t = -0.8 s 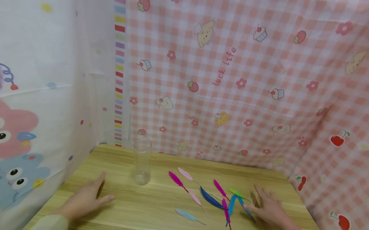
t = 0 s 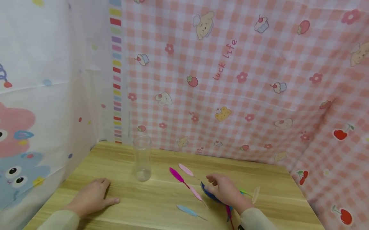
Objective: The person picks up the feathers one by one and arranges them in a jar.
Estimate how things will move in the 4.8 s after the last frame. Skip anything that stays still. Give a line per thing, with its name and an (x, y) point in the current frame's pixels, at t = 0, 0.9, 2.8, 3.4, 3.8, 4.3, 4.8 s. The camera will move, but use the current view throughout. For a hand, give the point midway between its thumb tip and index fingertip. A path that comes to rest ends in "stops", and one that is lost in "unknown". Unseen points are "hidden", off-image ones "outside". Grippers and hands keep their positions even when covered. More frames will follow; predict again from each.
magenta feather: (178, 176) (178, 176) (170, 165) (156, 129) (148, 170) stops
pale pink feather: (197, 194) (197, 194) (197, 194) (197, 194) (197, 194) (193, 191) (186, 175)
left hand: (118, 188) (132, 173) (151, 149) stops
right hand: (203, 180) (174, 191) (169, 164) (157, 124) (163, 132) (193, 187) (183, 169)

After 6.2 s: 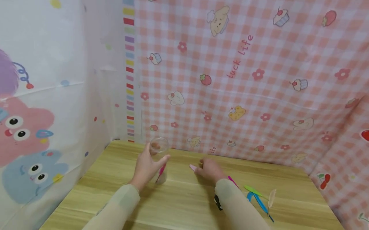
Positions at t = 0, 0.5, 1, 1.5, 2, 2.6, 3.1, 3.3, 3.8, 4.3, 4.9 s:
pale pink feather: (194, 168) (190, 167) (168, 130) (158, 146) (160, 166) (160, 166) (160, 166) (160, 166) (160, 166) (160, 166) hidden
left hand: (164, 148) (164, 148) (164, 149) (164, 149) (163, 148) (165, 149) (164, 148) (164, 148) (156, 148) (146, 144) (164, 159)
right hand: (196, 163) (187, 162) (169, 126) (158, 140) (158, 138) (203, 150) (212, 169) (212, 174) (225, 181) (239, 184) (229, 185)

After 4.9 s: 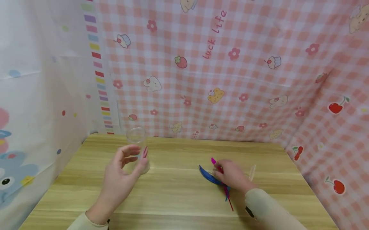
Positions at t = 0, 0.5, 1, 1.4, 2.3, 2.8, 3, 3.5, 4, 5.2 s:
dark blue feather: (210, 177) (200, 173) (185, 147) (161, 124) (142, 143) stops
magenta feather: (217, 165) (217, 165) hidden hidden hidden hidden hidden hidden (211, 172) (212, 175)
left hand: (141, 150) (133, 141) (138, 136) (146, 134) (143, 135) (143, 135) (142, 136) (142, 135) (143, 137) (142, 143)
right hand: (211, 168) (198, 169) (185, 138) (166, 113) (194, 143) (203, 157) (201, 159) (201, 164) (205, 163) (208, 175)

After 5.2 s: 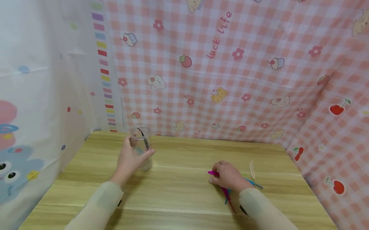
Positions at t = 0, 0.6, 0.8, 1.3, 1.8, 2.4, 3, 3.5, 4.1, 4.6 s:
magenta feather: (214, 173) (214, 173) (214, 173) (214, 172) (215, 177) (164, 120) (144, 121) (158, 123) (139, 153) (139, 153)
left hand: (145, 140) (158, 159) (172, 169) (166, 175) (166, 181) (172, 188) (173, 191) (173, 190) (167, 185) (140, 173)
right hand: (210, 174) (210, 173) (210, 173) (210, 173) (211, 176) (171, 117) (150, 117) (164, 120) (156, 129) (157, 188)

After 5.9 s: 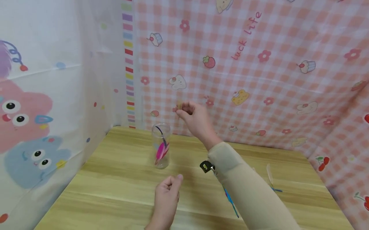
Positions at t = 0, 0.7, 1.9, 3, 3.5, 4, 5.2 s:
clear plastic jar: (161, 146) (161, 146) (161, 146) (161, 146) (161, 146) (164, 144) (207, 168)
dark blue feather: (164, 140) (164, 140) (164, 140) (164, 140) (164, 140) (164, 140) (212, 159)
magenta feather: (160, 151) (160, 151) (160, 151) (160, 151) (160, 151) (160, 151) (207, 169)
tan feather: (179, 109) (174, 118) (163, 124) hidden hidden hidden hidden
bright blue feather: (229, 196) (229, 196) (229, 196) (229, 196) (229, 196) (234, 191) (233, 196)
left hand: (178, 180) (182, 183) (182, 182) (152, 147) (155, 136) (168, 137) (212, 160)
right hand: (176, 110) (172, 121) (162, 119) (226, 157) (222, 167) (214, 178) (222, 160)

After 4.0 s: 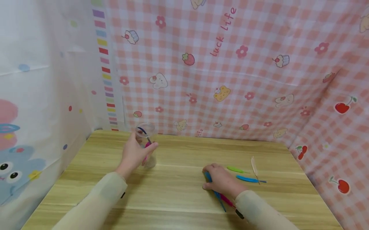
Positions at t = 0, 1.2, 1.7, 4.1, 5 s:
clear plastic jar: (147, 146) (192, 166) stops
dark blue feather: (148, 139) (197, 157) stops
magenta feather: (148, 148) (191, 168) stops
lime green feather: (236, 170) (236, 170) hidden hidden (212, 137)
left hand: (151, 138) (196, 158) stops
right hand: (201, 176) (207, 157) (211, 159) unknown

